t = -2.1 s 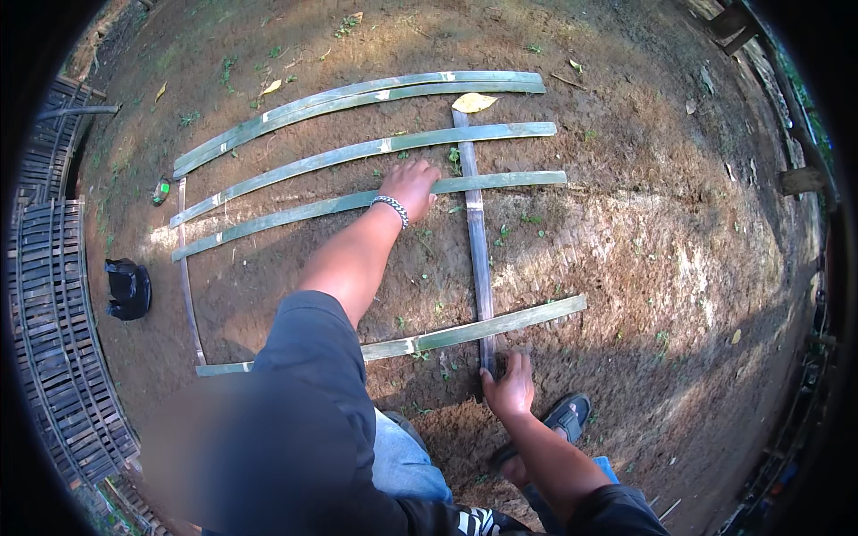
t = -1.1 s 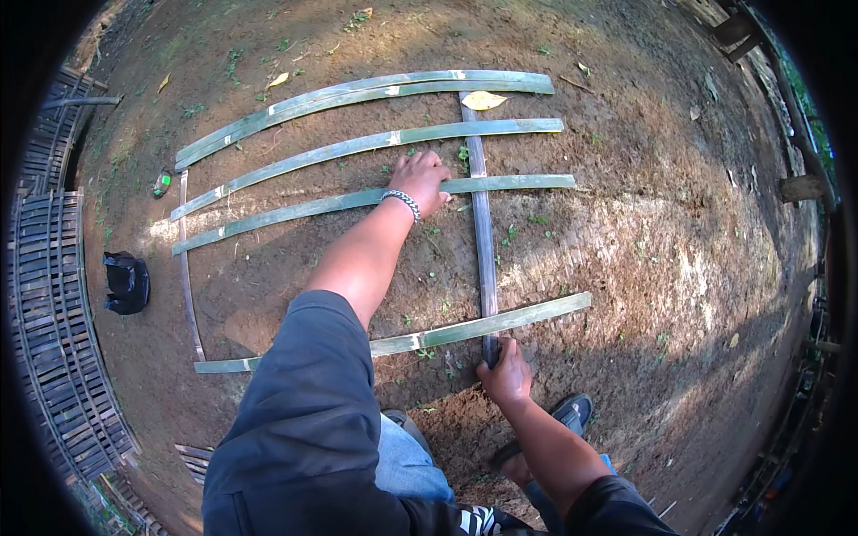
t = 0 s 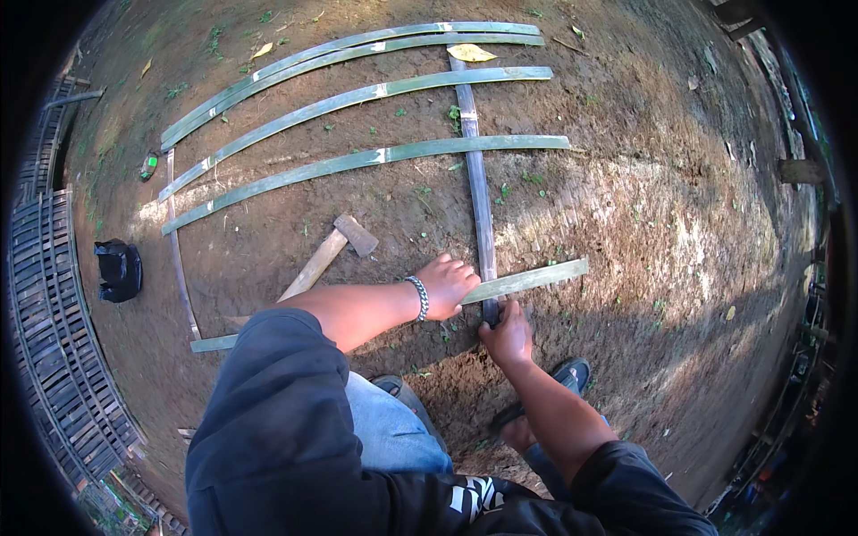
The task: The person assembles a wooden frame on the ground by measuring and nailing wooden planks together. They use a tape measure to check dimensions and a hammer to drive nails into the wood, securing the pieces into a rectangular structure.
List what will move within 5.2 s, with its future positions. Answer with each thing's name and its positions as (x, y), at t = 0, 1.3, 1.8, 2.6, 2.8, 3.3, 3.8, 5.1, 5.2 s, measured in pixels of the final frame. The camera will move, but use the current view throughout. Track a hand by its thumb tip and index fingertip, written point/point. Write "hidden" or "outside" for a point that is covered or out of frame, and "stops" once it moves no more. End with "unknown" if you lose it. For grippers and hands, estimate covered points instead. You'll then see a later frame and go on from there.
dark bamboo crosspiece: (477, 185) (473, 165) stops
green bamboo slat: (338, 43) (338, 43) (338, 43) (356, 46) (351, 52) (336, 48) (332, 43) (281, 71) (278, 74)
green bamboo slat: (472, 292) (351, 325) (369, 310) (373, 307) (367, 308) (369, 312) (371, 317) (373, 332) (373, 332)
left hand: (457, 310)/(469, 286) (527, 270)/(501, 253) (572, 212)/(539, 211) (537, 220)/(507, 222) (538, 218)/(509, 220) (539, 225)/(509, 227) (536, 233)/(504, 239) (509, 301)/(488, 332) (509, 302)/(488, 331)
right hand: (484, 326)/(503, 308) (527, 96)/(502, 77) (514, 94)/(487, 76) (501, 62)/(491, 51) (502, 71)/(493, 60) (497, 59)/(485, 48) (499, 56)/(484, 44) (464, 46)/(457, 38) (464, 45)/(457, 37)

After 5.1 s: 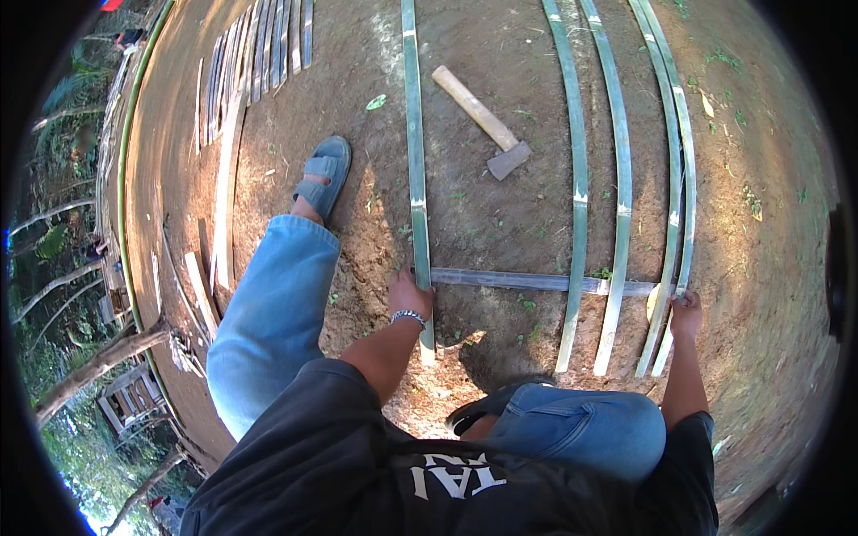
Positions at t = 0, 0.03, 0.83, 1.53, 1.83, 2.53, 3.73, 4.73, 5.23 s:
green bamboo slat: (685, 121) (683, 117) (687, 112) (686, 150) (686, 159) (680, 142) stops
green bamboo slat: (416, 161) (416, 160) (420, 164) (397, 159) (390, 159) (392, 160) (406, 161) stops
left hand: (431, 291)/(405, 268) (430, 291)/(406, 269) (428, 290)/(412, 275) (418, 290)/(405, 276) (414, 289)/(399, 278) (413, 286)/(400, 278) (452, 78)/(450, 46) outside outside
right hand: (672, 299)/(681, 295) (673, 299)/(682, 295) (677, 299)/(685, 294) (670, 298)/(680, 295) (667, 296)/(678, 294) (665, 298)/(674, 294) (667, 328)/(668, 323) (512, 186)/(538, 162) (476, 172)/(519, 159)

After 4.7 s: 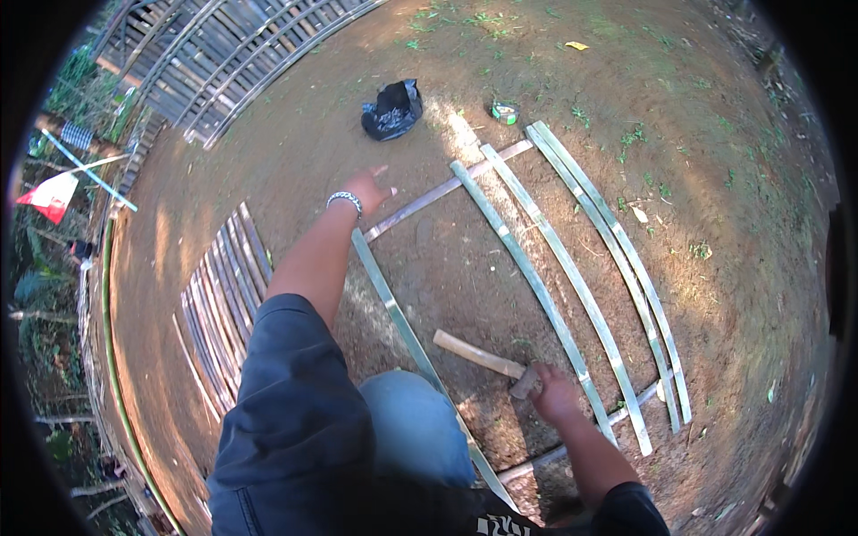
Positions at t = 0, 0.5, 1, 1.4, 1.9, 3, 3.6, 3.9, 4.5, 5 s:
black plastic bag: (391, 110) (404, 92) (506, 168) (721, 392) (738, 406) (726, 404) stops
wooden-handled hatchet: (491, 362) (487, 358) (487, 355) (487, 355) (487, 355) (498, 359) (705, 391) (664, 353) (669, 418) (674, 408)
left hand: (397, 192)/(384, 168) (392, 105)/(385, 102) (520, 49)/(523, 43) (770, 420)/(777, 398) (756, 406)/(757, 382) (510, 376)/(499, 350) (718, 401)/(705, 381) (586, 293)/(578, 268) (631, 339)/(655, 325) (634, 336)/(657, 326)
right hand: (530, 395)/(539, 363) (504, 404)/(527, 373) (586, 384)/(612, 347) (737, 369)/(763, 356) (751, 426)/(754, 422) (671, 422)/(685, 404) (675, 407)/(670, 384) (662, 381)/(664, 376) (651, 411)/(652, 416) (660, 404)/(663, 407)

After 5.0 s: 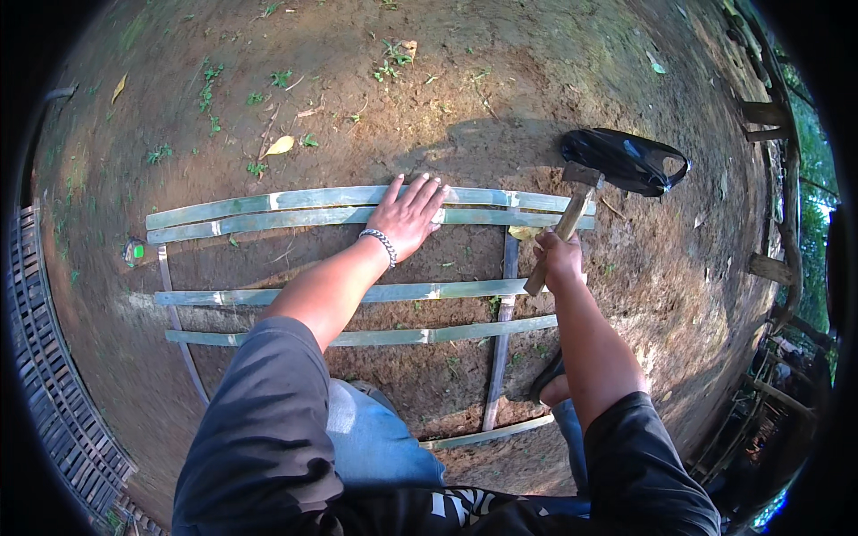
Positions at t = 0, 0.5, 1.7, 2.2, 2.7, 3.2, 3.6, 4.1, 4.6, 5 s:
wooden-handled hatchet: (566, 222) (566, 235) (605, 307) (647, 231) hidden hidden hidden hidden hidden hidden
green and black tape measure: (135, 251) (135, 251) (131, 262) (373, 230) (526, 265) (487, 287) (583, 245) (568, 232) (451, 225) (433, 225)
left hand: (434, 226)/(445, 188) (417, 220)/(408, 172) (111, 268)/(106, 258) (336, 260)/(330, 227) (598, 322)/(588, 303) (506, 327)/(473, 297) (417, 326)/(408, 320) (422, 291)/(400, 293) (499, 373)/(478, 361) (494, 377)/(477, 365)
right hand: (545, 231)/(553, 227) (551, 251)/(556, 243) (635, 319)/(632, 306) (597, 247)/(595, 220) (546, 305)/(515, 253) (533, 338)/(462, 304) (592, 267)/(564, 245) (580, 258)/(560, 237) (461, 251)/(445, 230) (442, 255)/(424, 228)

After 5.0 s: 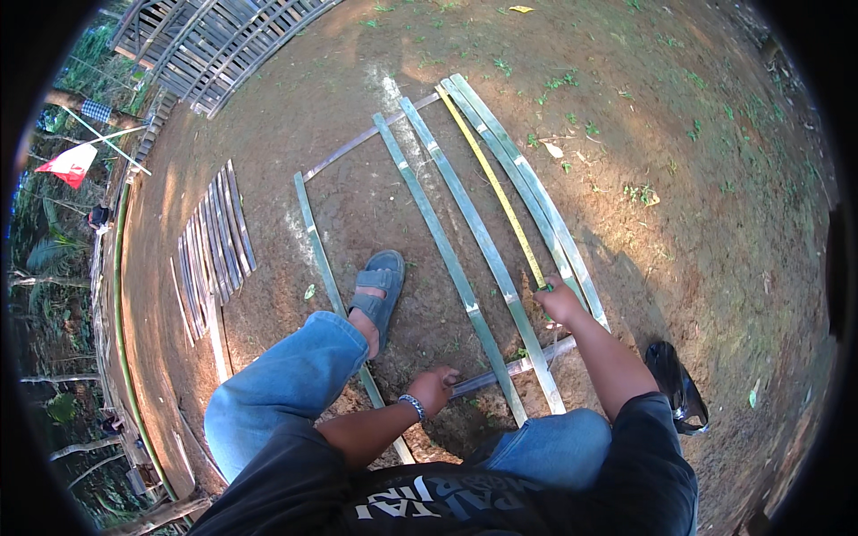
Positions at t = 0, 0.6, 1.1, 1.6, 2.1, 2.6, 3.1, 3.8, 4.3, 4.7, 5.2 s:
dark bamboo crosspiece: (509, 370) (509, 370) (509, 370) (509, 370) (502, 382) (504, 381) (506, 382) (460, 418) (460, 418) (500, 388) (498, 388)
green and black tape measure: (547, 288) (545, 289) (553, 290) (580, 371) (580, 371) (579, 370) (581, 371) (600, 369) (593, 370) (589, 368) (585, 371)
yellow leaf: (585, 345) (585, 345) (585, 345) (585, 345) (585, 345) (585, 345) (585, 345) (576, 347) (550, 434) stops
left hand: (449, 391)/(453, 374) (446, 389)/(448, 372) (446, 386)/(449, 369) (492, 368)/(498, 351) (536, 365)/(543, 345) (543, 357)/(550, 332) (543, 355)/(550, 330) (562, 336)/(559, 334) (550, 390)/(555, 375) (539, 356)/(548, 331) (539, 355)/(549, 331)
right hand: (535, 296)/(545, 278) (534, 297)/(544, 281) (540, 299)/(552, 282) (571, 381)/(585, 355) (573, 384)/(587, 359) (576, 386)/(584, 360) (577, 387)/(588, 361) (599, 384)/(605, 359) (591, 385)/(599, 359) (587, 382)/(594, 358) (583, 384)/(590, 360)

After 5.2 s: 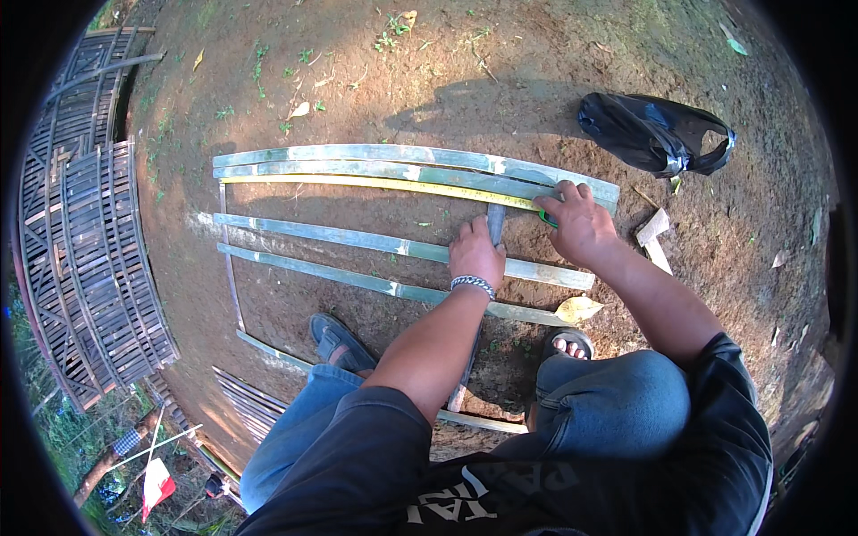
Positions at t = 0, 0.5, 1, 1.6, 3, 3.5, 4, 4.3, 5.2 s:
dark bamboo crosspiece: (481, 327) (480, 326) (478, 325) (478, 324) (502, 231) (501, 227) (499, 228) (499, 227) (472, 320)

